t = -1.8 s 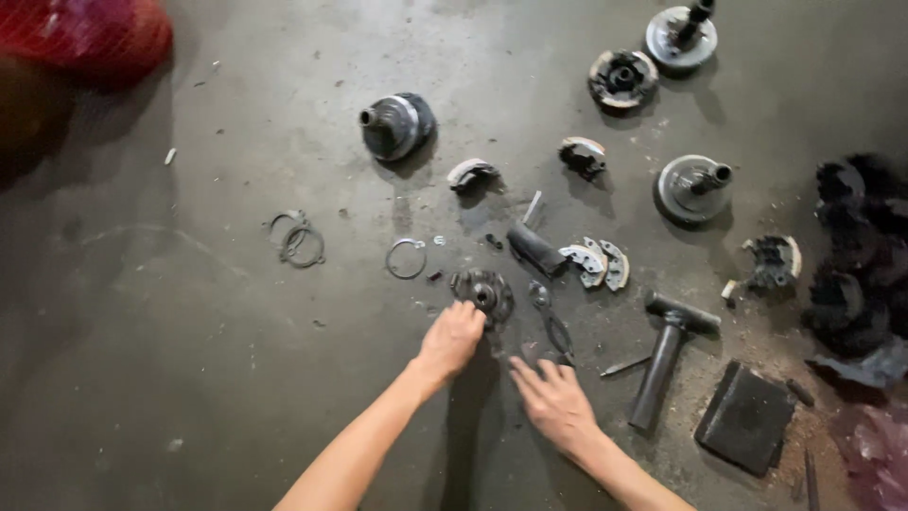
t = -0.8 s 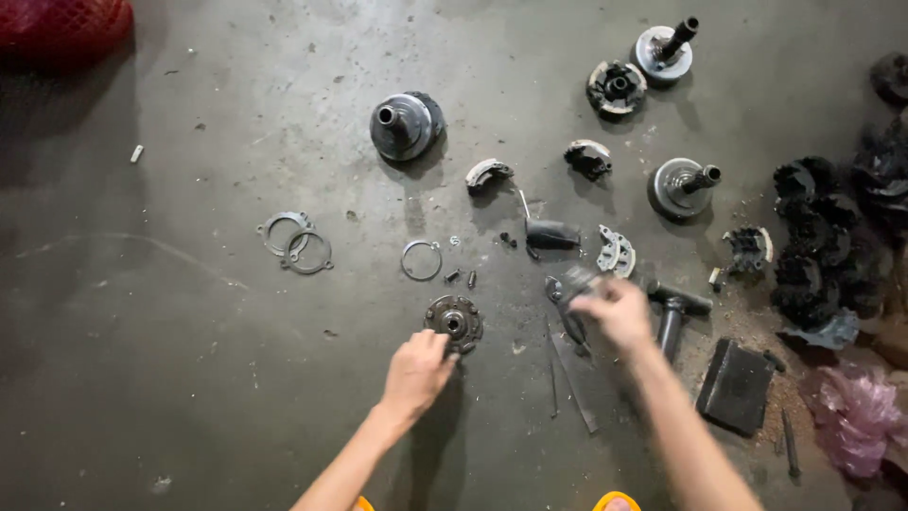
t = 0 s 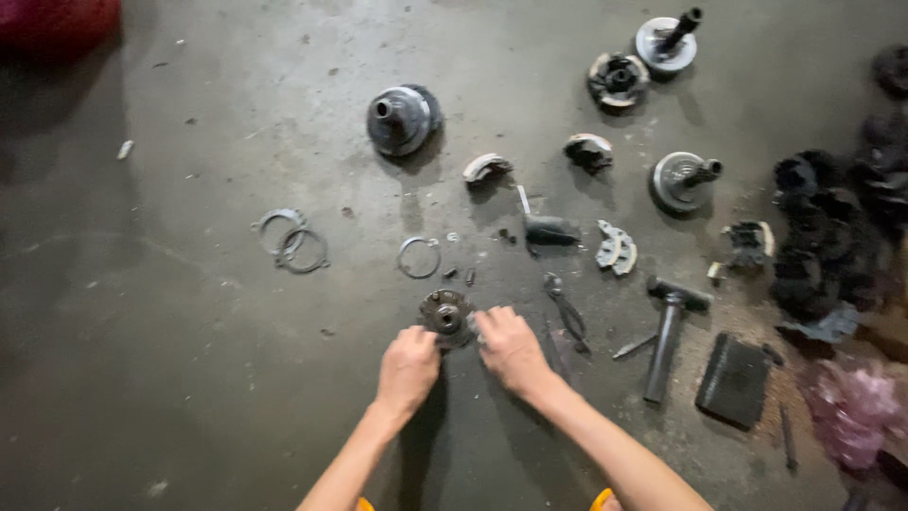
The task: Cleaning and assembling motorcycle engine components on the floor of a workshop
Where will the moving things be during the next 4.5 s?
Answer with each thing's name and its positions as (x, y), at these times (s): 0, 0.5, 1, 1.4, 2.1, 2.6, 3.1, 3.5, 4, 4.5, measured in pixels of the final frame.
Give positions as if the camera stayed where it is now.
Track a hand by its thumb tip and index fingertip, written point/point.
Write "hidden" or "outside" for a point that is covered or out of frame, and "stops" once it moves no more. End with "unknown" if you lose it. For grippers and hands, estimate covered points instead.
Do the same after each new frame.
silver clutch shoe: (477, 328) (455, 375) (454, 375) (457, 377) (442, 347) (430, 324) (419, 318) (411, 313) (405, 301) (405, 303)
silver clutch shoe: (609, 247) (607, 241) (600, 264) (495, 323) (480, 322) (497, 323) (487, 322) (425, 379) stops
silver clutch shoe: (624, 251) (624, 251) (624, 251) (624, 251) (624, 251) (620, 238) (505, 305) (481, 342) (462, 331) (459, 320)
left hand: (432, 348)/(434, 342) (429, 316)/(429, 299) (446, 353)/(432, 337) (452, 359)/(438, 343) (431, 339)/(426, 326) (430, 332)/(427, 316) (451, 330)/(441, 305) (398, 314)/(398, 299) (399, 315)/(392, 287) (395, 314)/(389, 292)
right hand: (480, 340)/(476, 315) (599, 250)/(620, 242) (590, 264)/(589, 252) (494, 339)/(492, 308) (481, 343)/(479, 312) (606, 250)/(632, 244) (501, 330)/(505, 299) (477, 367)/(477, 330) (465, 343)/(462, 317) (462, 342)/(461, 316)

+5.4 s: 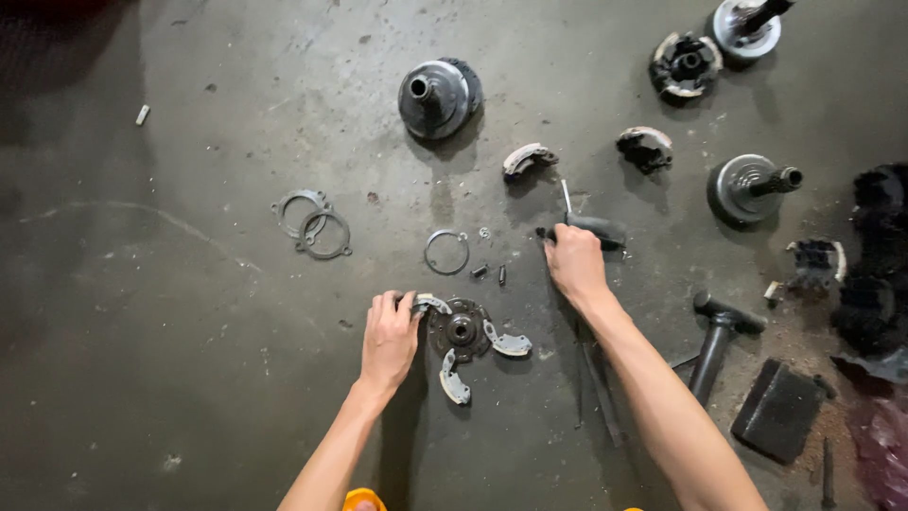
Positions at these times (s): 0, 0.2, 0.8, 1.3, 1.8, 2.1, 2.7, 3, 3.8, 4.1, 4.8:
silver clutch shoe: (453, 382) (453, 382) (453, 382) (453, 382) (453, 382) (450, 410) (499, 370) stops
silver clutch shoe: (508, 342) (508, 342) (508, 342) (508, 342) (508, 342) (493, 360) (467, 309) (461, 322) (459, 324) stops
small black rubber damper: (549, 237) (514, 284) (466, 304) (463, 322) hidden hidden hidden hidden hidden hidden hidden
left hand: (420, 317)/(414, 293) (420, 315)/(415, 293) (466, 337)/(459, 319) (458, 351)/(463, 338) (467, 354)/(466, 336) (467, 348)/(482, 314) (476, 349)/(446, 302) stops
right hand: (546, 246)/(557, 244) (510, 296)/(514, 288) (475, 319)/(475, 308) (475, 333)/(474, 321) (572, 289)/(576, 262) (559, 284)/(557, 273) (542, 268)/(545, 258) (506, 329)/(506, 316) (488, 336)/(492, 326) (486, 331)/(496, 323) (491, 331)/(501, 324)

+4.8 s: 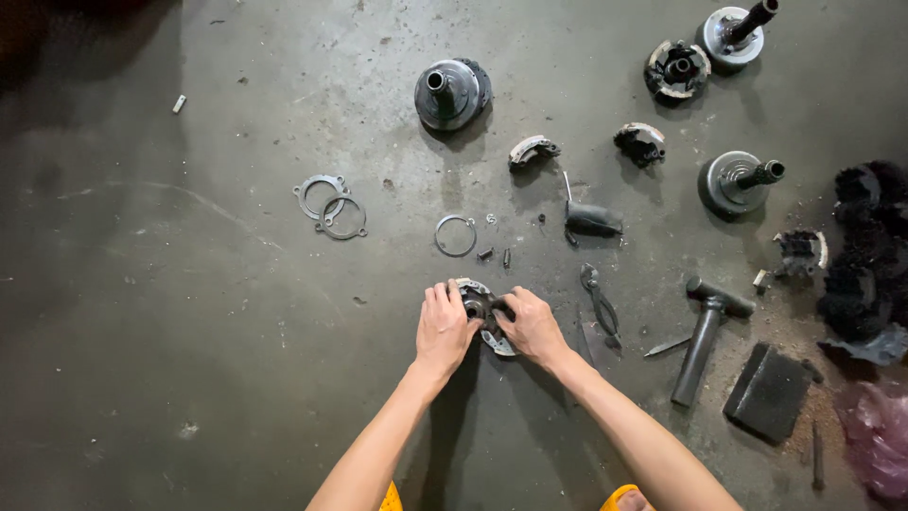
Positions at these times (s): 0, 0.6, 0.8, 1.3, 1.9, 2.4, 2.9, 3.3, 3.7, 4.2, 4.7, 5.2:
round clutch hub plate: (474, 309) (472, 310) (474, 314) (471, 326) (479, 302) (479, 300) (479, 301) (480, 299) (479, 302) (529, 334) (528, 322) (513, 324)
silver clutch shoe: hidden hidden hidden (462, 377) (510, 341) (510, 341) (510, 341) (509, 340) (501, 308) (558, 333) hidden hidden
silver clutch shoe: (498, 342) (496, 316) (497, 319) (493, 308) (479, 275) (478, 274) (479, 275) (482, 273) (482, 274) hidden hidden hidden
left hand: (479, 326)/(451, 282) (479, 328)/(454, 282) (471, 332)/(457, 279) (440, 341)/(473, 296) (467, 341)/(460, 278) (468, 342)/(461, 278) (469, 342)/(462, 278) (467, 342)/(462, 278) (465, 346)/(472, 270) (534, 385)/(515, 291) (559, 376)/(529, 278) (498, 295)/(519, 311)
right hand: (495, 313)/(503, 307) (543, 300)/(552, 273) (516, 320)/(516, 284) (551, 235)/(556, 223) (520, 297)/(532, 289) (504, 303)/(509, 296) (503, 305)/(504, 296) (516, 344)/(514, 289) (516, 309)/(523, 301) (563, 291)/(536, 308) (544, 344)/(540, 274) (501, 378)/(512, 267)

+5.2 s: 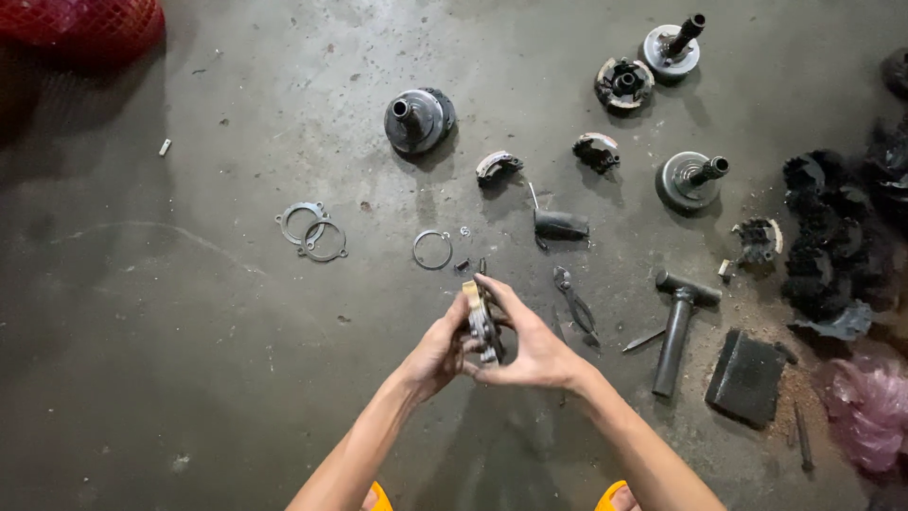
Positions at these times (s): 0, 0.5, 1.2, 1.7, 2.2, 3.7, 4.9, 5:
round clutch hub plate: (484, 326) (492, 324) (433, 309) (452, 319) (455, 316) (456, 313) (500, 332) (503, 322)
left hand: (467, 300)/(492, 316) (517, 375)/(494, 281) (462, 325)/(413, 284) (466, 354)/(436, 295) (467, 355)/(440, 293) (474, 350)/(438, 294) (516, 384)/(485, 286) (515, 380)/(471, 274)
right hand: (475, 378)/(477, 272) (493, 359)/(496, 286) (508, 322)/(513, 309) (465, 295)/(486, 277) (469, 294)/(484, 289) (472, 304)/(471, 294) (530, 311)/(504, 309) (520, 327)/(498, 291)

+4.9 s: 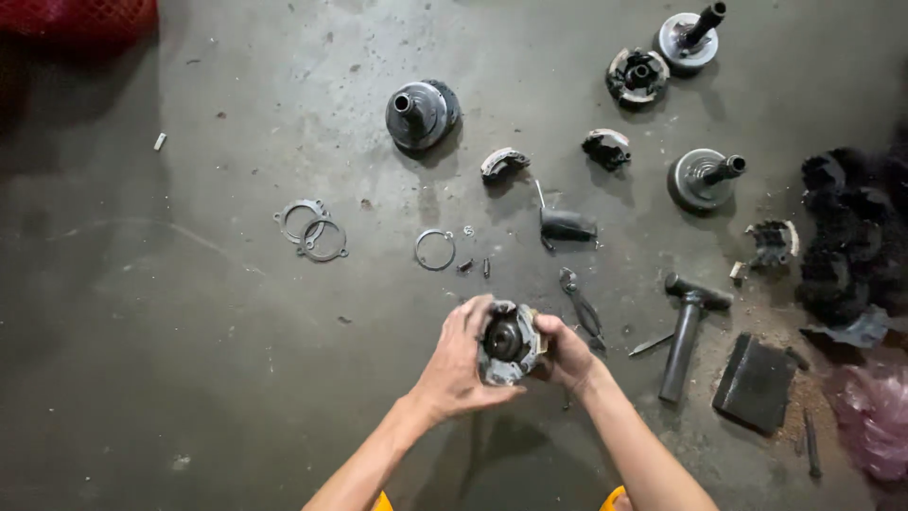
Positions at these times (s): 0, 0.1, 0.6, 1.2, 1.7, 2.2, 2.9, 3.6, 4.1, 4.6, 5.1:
round clutch hub plate: (505, 341) (508, 331) (505, 331) (444, 305) stops
dark metal pliers: (580, 305) (580, 305) (580, 305) (578, 297) (576, 291) (604, 291) (497, 335) (503, 335) (505, 338) (505, 341) (509, 344)
small coil spring: hidden hidden hidden hidden hidden hidden (478, 301) (487, 306) (488, 308) (490, 315) (496, 316)
left hand: (521, 395)/(490, 295) (520, 392)/(476, 281) (531, 379)/(500, 293) (445, 343)/(458, 276) (470, 289)/(471, 281) (460, 298)/(460, 283) (465, 296)/(467, 284) (467, 296)/(470, 285) (483, 311)/(485, 297) (481, 321)/(495, 316) (488, 323)/(500, 316)
right hand: (536, 317)/(509, 313) (526, 336)/(503, 297) (505, 361)/(508, 293) (548, 256)/(560, 249) (555, 275)/(577, 267) (579, 287)/(587, 302) (498, 354)/(507, 373) (498, 352)/(497, 372) (500, 353)/(517, 379) (505, 357)/(524, 383) (499, 369)/(515, 385)

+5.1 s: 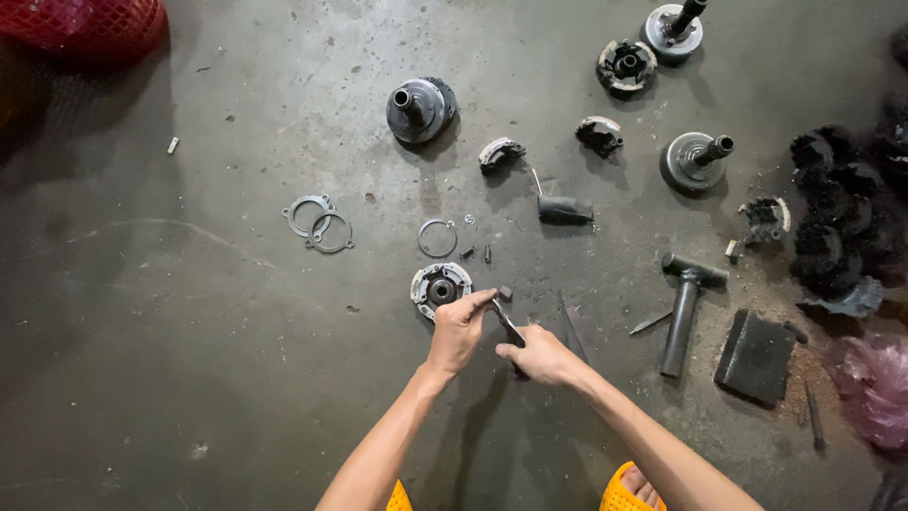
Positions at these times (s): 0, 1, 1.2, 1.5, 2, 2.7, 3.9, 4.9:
small coil spring: (467, 253) (467, 253) (467, 253) (467, 253) (467, 253) (467, 253) (472, 245) (497, 287)
small coil spring: (494, 297) (476, 278) (479, 284) (484, 290) (485, 298) (489, 298) (504, 262) (504, 262)
left hand: (486, 303)/(498, 296) (474, 290)/(477, 279) (477, 289)/(476, 277) (478, 288)/(476, 275) (481, 301)/(487, 298) (483, 304)/(492, 302) (474, 257)/(474, 242) (494, 289)/(503, 286)
right hand: (500, 350)/(515, 364) (499, 337)/(516, 358) (499, 336)/(515, 357) (501, 333)/(515, 355) (506, 337)/(524, 359) (507, 344)/(513, 361) (516, 324)/(523, 350) (517, 328)/(534, 351)

